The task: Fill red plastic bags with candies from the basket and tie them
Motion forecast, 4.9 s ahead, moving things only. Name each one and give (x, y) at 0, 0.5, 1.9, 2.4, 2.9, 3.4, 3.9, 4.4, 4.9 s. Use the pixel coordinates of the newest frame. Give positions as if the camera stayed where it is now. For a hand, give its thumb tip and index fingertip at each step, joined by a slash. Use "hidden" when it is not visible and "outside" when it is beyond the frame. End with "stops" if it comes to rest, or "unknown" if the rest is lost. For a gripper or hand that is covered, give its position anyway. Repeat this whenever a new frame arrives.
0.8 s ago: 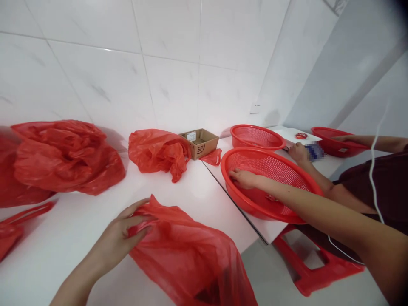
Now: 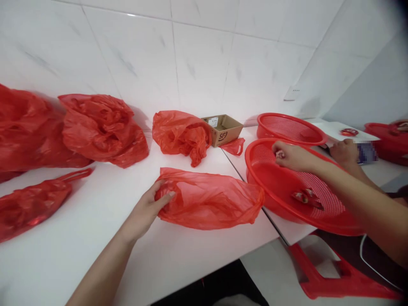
red plastic bag: (207, 201) (208, 211) (207, 207) stops
pair of red and white wrapped candies: (228, 183) (202, 198) (205, 204) stops
red wrapped candy: hidden hidden (274, 190) (268, 166) (188, 211) stops
red and gold wrapped candy: (300, 197) (300, 197) (300, 197) (300, 197) (291, 188) (283, 178) (273, 167) (197, 213) (197, 213)
left hand: (173, 190)/(173, 181) (181, 198)/(175, 179) (181, 198)/(184, 187) (179, 196)/(180, 182) (174, 202)/(172, 173) (174, 205)/(177, 175) (176, 201)/(175, 174) (171, 205)/(174, 173) (173, 204)/(176, 175)

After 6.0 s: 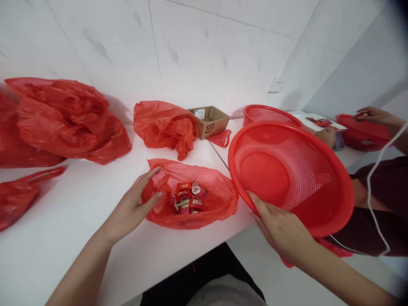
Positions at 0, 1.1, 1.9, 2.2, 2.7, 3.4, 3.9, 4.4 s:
red plastic bag: (190, 196) (183, 205) (166, 219) (145, 255) (160, 256) (165, 214) (156, 218) (148, 200)
red plastic basket: (290, 178) (285, 166) stops
left hand: (163, 191)/(161, 167) (132, 203)/(130, 205) unknown
right hand: (258, 213)/(247, 192) (223, 210)/(221, 202) (231, 130)/(196, 116) unknown

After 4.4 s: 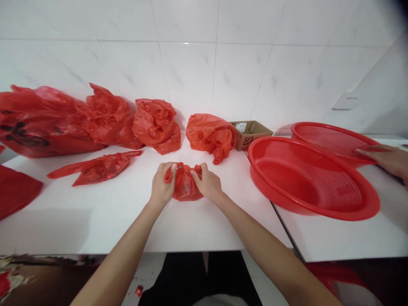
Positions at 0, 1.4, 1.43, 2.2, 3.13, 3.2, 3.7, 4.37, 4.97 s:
red plastic bag: (186, 184) (193, 178) (193, 178) (196, 181) (196, 182) (195, 181) (192, 173) (166, 174) (98, 177)
left hand: (176, 166)/(181, 169) (175, 178)/(183, 174) (175, 177)/(183, 174) (193, 173)/(193, 170) (192, 173)/(196, 173) (189, 170)/(195, 174) (165, 160)/(168, 163) (163, 168)/(164, 168) (101, 168)/(107, 164)
right hand: (195, 172)/(199, 173) (211, 171)/(211, 171) (211, 171)/(211, 171) (199, 171)/(207, 171) (200, 173)/(209, 174) (203, 170)/(212, 173) (216, 160)/(222, 168) (220, 160)/(224, 160) (216, 163)/(219, 163)

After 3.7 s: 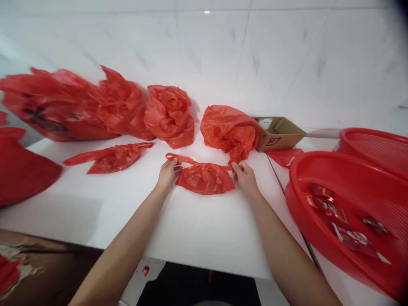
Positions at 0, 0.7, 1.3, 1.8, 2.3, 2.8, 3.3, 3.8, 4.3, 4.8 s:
red plastic bag: (205, 178) (177, 178) (109, 168) (112, 161) (129, 152) (122, 154) stops
red plastic bag: (240, 153) (240, 153) (240, 153) (238, 150) (240, 151) (226, 158) (220, 158) (219, 167) (223, 169) (227, 156)
left hand: (175, 156)/(178, 159) (172, 169)/(173, 168) (112, 159)/(118, 154) (112, 151)/(118, 148) (130, 143)/(139, 138) (204, 158)/(205, 159) (194, 150)/(193, 153) (213, 173)/(219, 163) (210, 164)/(209, 169) (187, 154)/(188, 157)
right hand: (233, 162)/(240, 171) (238, 163)/(242, 162) (232, 165)/(236, 164) (230, 164)/(233, 165) (232, 164)/(233, 164) (236, 163)/(234, 155) (252, 157)/(254, 157) (229, 166)/(234, 155) (218, 179)/(207, 172) (262, 155)/(262, 152)

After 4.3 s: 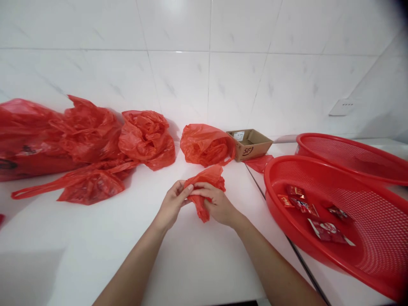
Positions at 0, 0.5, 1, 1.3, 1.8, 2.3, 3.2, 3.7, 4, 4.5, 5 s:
red plastic bag: (205, 187) (208, 172) (208, 174) (213, 174) (189, 190) (198, 202) (213, 213) (222, 228) (222, 225) (224, 215) (219, 213)
red and black wrapped candies: (305, 206) (305, 206) (305, 206) (305, 206) (305, 206) (305, 206) (305, 206) (309, 181) (233, 226) (217, 208) (217, 208)
left hand: (191, 184)/(191, 189) (168, 176)/(169, 179) (193, 184)/(188, 176) (190, 183)/(191, 186) (145, 173)/(141, 175) (181, 199)/(181, 201) (175, 210)/(178, 182) (185, 217)/(195, 211) (188, 212)/(199, 192) (184, 201)/(188, 175) (178, 200)/(182, 186)
right hand: (201, 198)/(189, 193) (238, 168)/(238, 164) (214, 184)/(205, 179) (210, 183)/(202, 180) (218, 201)/(212, 193) (224, 216)/(214, 198) (302, 197)/(286, 181) (307, 193)/(299, 183) (237, 243)/(229, 224) unknown

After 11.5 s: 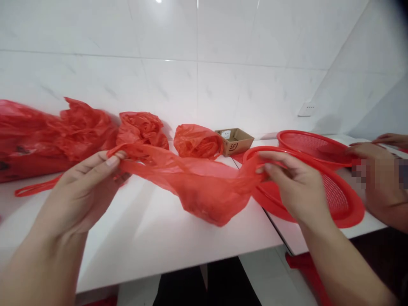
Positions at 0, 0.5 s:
red plastic bag: (207, 189) (188, 202)
left hand: (117, 155)/(120, 156) (129, 130)/(140, 110)
right hand: (267, 163)/(261, 154) (238, 109)/(230, 99)

